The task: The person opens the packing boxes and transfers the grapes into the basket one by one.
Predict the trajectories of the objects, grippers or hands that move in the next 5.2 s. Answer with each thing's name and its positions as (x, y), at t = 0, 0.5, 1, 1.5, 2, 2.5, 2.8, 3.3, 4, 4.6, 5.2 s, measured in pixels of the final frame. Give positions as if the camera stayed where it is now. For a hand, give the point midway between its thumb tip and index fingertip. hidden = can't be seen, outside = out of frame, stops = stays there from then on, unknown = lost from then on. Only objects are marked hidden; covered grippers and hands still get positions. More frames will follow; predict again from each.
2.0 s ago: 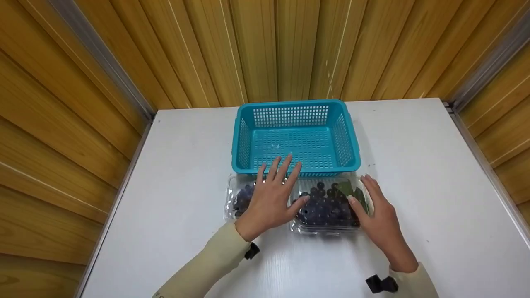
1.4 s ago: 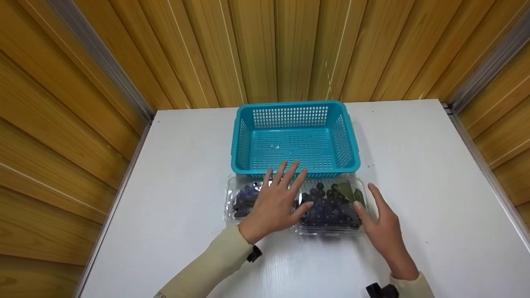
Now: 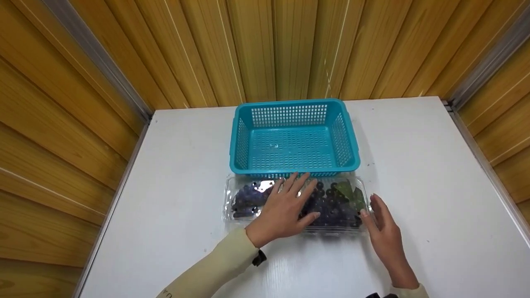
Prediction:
left hand: (322, 199) (325, 205) (328, 212) stops
right hand: (373, 203) (373, 206) (372, 208) (372, 209) (372, 209) (372, 210) (373, 209) (377, 209) (379, 209) stops

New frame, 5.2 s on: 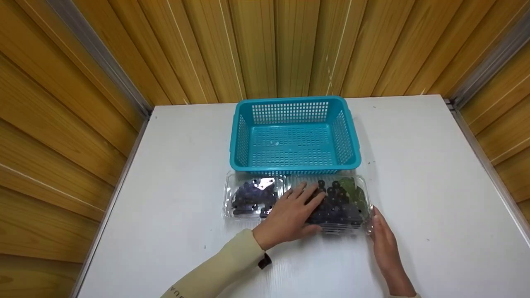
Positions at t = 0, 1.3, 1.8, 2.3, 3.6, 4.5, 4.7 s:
left hand: (328, 214) (329, 206) (329, 217) (326, 215) (329, 205) (330, 198) (330, 196)
right hand: (380, 212) (369, 218) (372, 214) (371, 214) (374, 217) stops

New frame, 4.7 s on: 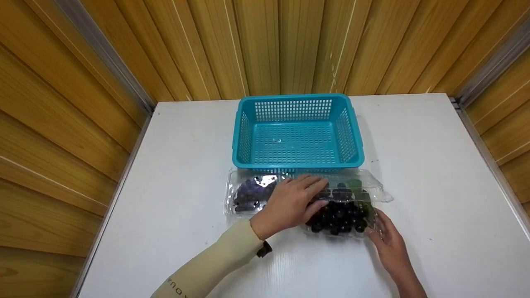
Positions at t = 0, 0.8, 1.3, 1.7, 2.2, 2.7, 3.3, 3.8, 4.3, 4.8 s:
left hand: (332, 194) (334, 187) (335, 182) (335, 178) (336, 173) (335, 168) (332, 164) (328, 163) (326, 160) (323, 158)
right hand: (375, 218) (376, 222) (377, 222) (378, 224) (378, 225) (378, 226) (379, 228) stops

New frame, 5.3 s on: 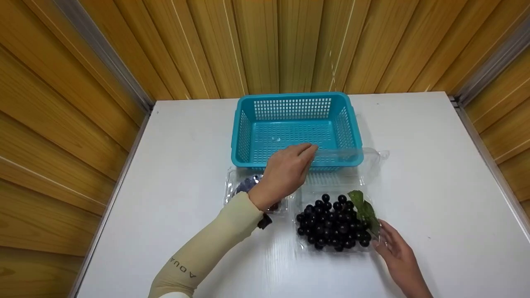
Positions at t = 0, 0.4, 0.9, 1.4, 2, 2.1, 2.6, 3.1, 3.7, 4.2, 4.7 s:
left hand: (322, 155) (325, 157) (324, 156) (326, 159) (336, 173) (338, 175) (342, 185) (346, 196) (351, 215) (350, 221) (348, 224)

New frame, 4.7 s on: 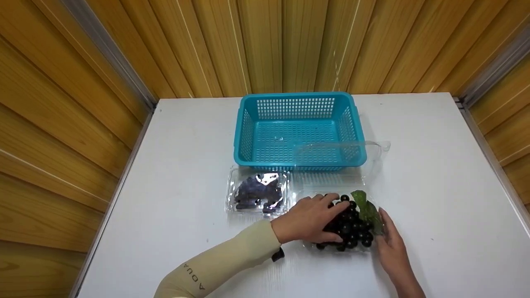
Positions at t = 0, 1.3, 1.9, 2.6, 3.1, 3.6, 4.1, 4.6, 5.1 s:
black grape bunch with green leaves: (338, 223) (339, 223) (339, 223) (340, 223) (341, 223) (343, 223) (345, 219) (347, 216) (348, 210)
left hand: (351, 224) (351, 231) (354, 233) (356, 235) (358, 228) (357, 226) (358, 226) (354, 220) (354, 214)

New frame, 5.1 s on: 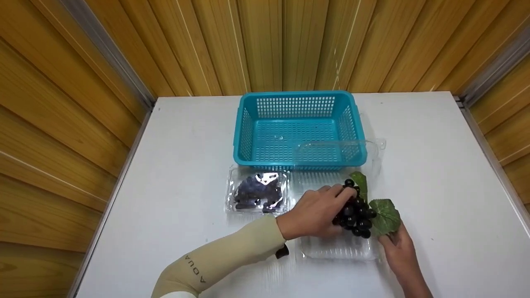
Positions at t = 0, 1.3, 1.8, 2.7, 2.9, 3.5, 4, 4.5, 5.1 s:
clear plastic clamshell box: (337, 205) (340, 218) stops
black grape bunch with green leaves: (349, 210) (346, 192) (342, 185) (331, 170) (328, 166) (322, 159) (315, 151) (311, 146) (309, 142)
left hand: (354, 214) (348, 196) (341, 190) (328, 175) (325, 173) (317, 165) (311, 158) (306, 153) (305, 149)
right hand: (388, 223) (392, 217) (397, 215) (393, 212) (390, 210) (383, 205) (372, 203) (362, 201) (357, 202)

